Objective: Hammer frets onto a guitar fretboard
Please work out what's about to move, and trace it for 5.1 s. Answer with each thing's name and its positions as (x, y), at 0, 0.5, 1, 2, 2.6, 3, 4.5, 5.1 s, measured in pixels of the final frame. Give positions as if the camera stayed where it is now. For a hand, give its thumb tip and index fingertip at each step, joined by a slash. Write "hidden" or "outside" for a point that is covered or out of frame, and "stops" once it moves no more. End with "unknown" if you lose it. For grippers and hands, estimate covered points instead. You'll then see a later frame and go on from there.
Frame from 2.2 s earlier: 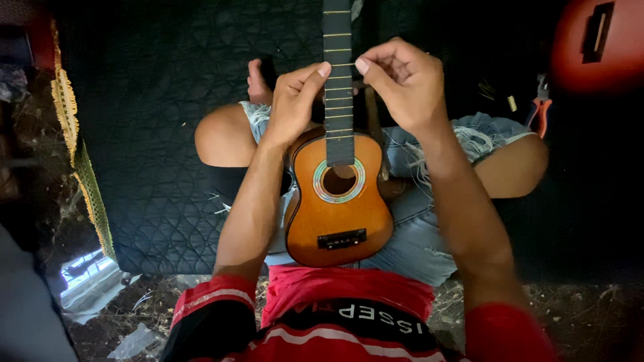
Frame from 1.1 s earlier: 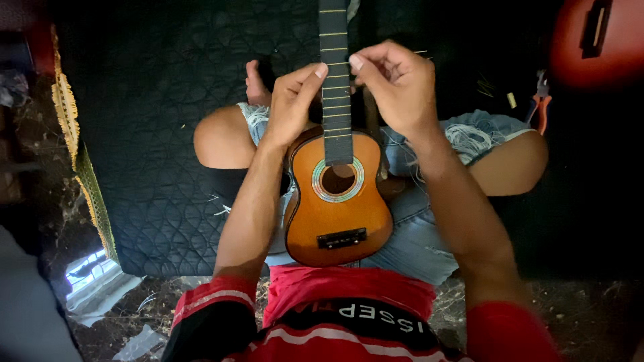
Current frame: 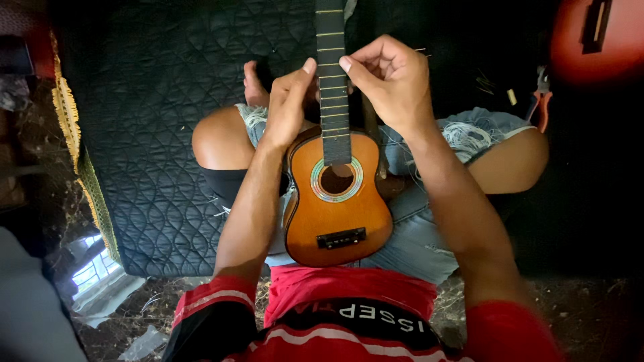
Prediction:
brass fret wire: (330, 63) (335, 62) (342, 135) (343, 127) (345, 124) stops
left hand: (312, 63)/(330, 88) (319, 67)/(342, 87) (325, 121)/(339, 83) (335, 125)/(346, 84) (336, 125)/(343, 84) (334, 126)/(333, 85) (340, 122)/(348, 84) (337, 119)/(342, 79)
right hand: (343, 61)/(349, 65) (349, 61)/(353, 60) (364, 136)/(366, 133) (355, 127)/(360, 126) (360, 125)/(362, 120) (359, 124)/(362, 121) (358, 124)/(363, 119) (355, 122)/(359, 108)

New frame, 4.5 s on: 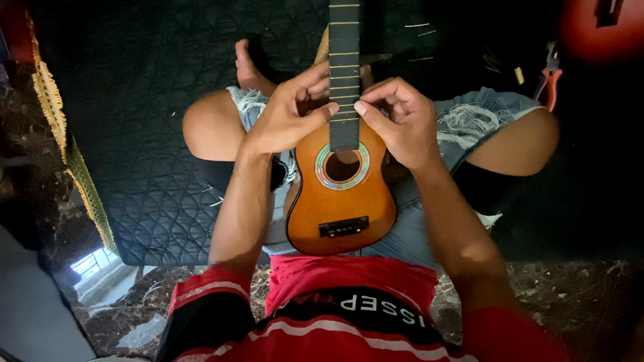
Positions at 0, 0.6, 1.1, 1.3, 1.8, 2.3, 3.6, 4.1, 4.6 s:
small orange guitar: (344, 147) (344, 146) (345, 146) (345, 145) (339, 154) (329, 158) (330, 155) (337, 151) (331, 162)
wooden-handled hammer: (367, 76) (367, 76) (367, 76) (367, 76) (366, 87) (395, 95) (350, 185) (366, 173) (419, 174)
left hand: (339, 105)/(348, 62) (336, 102)/(341, 57) (341, 103)/(353, 59) (342, 101)/(350, 59) (336, 112)/(342, 70) (320, 112)/(330, 71) (328, 112)/(335, 63) (324, 108)/(316, 53) (319, 118)/(337, 63)
right hand: (358, 107)/(364, 101) (356, 104)/(359, 89) (355, 106)/(360, 90) (354, 103)/(361, 90) (353, 91)/(363, 90) (387, 90)/(428, 37) (380, 163)/(399, 128) (383, 158)/(405, 123) (425, 164)/(455, 125)

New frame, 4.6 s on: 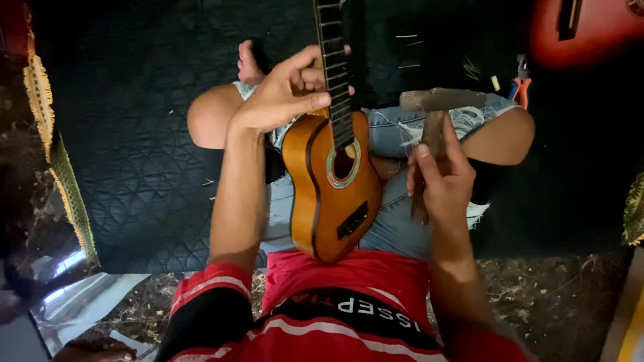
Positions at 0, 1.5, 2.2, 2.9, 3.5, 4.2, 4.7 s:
small orange guitar: (339, 144) (358, 139) stops
wooden-handled hammer: (434, 129) (424, 128) (427, 125) (422, 128) (439, 125) (452, 111) (450, 110)
left hand: (330, 100)/(346, 52) (369, 87)/(385, 51) (371, 87)/(388, 54) (369, 88)/(388, 57) (365, 88)/(384, 55) (354, 88)/(373, 46) (350, 105)/(366, 67)
right hand: (422, 150)/(447, 114) (405, 153)/(426, 118) (406, 153)/(423, 120) (402, 157)/(415, 124) (413, 156)/(437, 124) (426, 137)/(453, 102) (430, 127)/(452, 96)

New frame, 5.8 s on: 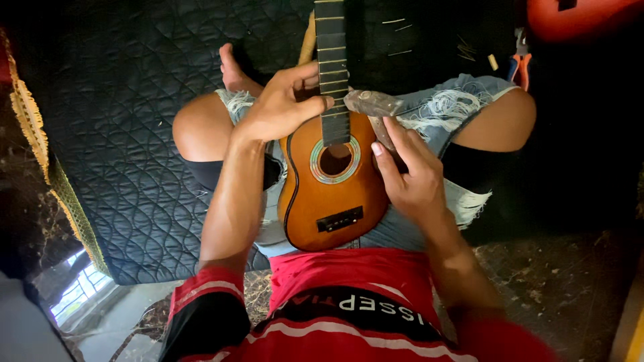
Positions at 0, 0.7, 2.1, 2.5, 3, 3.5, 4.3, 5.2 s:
small orange guitar: (335, 141) (335, 143) (339, 144) (341, 141) (346, 136) (341, 135) (346, 129) (336, 141)
wooden-handled hammer: (380, 127) (378, 127) (375, 121) (364, 96) stops
brass fret wire: hidden hidden hidden hidden hidden hidden (349, 94) (353, 73)
left hand: (335, 100)/(349, 80) (334, 101)/(343, 91) (337, 107)/(350, 73) (335, 98)/(350, 68) (340, 92)/(355, 65) (332, 92)/(326, 57) (335, 95)/(334, 43) (314, 58)/(325, 39)
right hand: (377, 149)/(385, 117) (377, 151)/(383, 119) (342, 85)/(346, 71) (460, 23)/(452, 15) (463, 38)/(465, 43) (438, 7)/(439, 1) (367, 93)/(362, 89) (370, 77)/(374, 66)

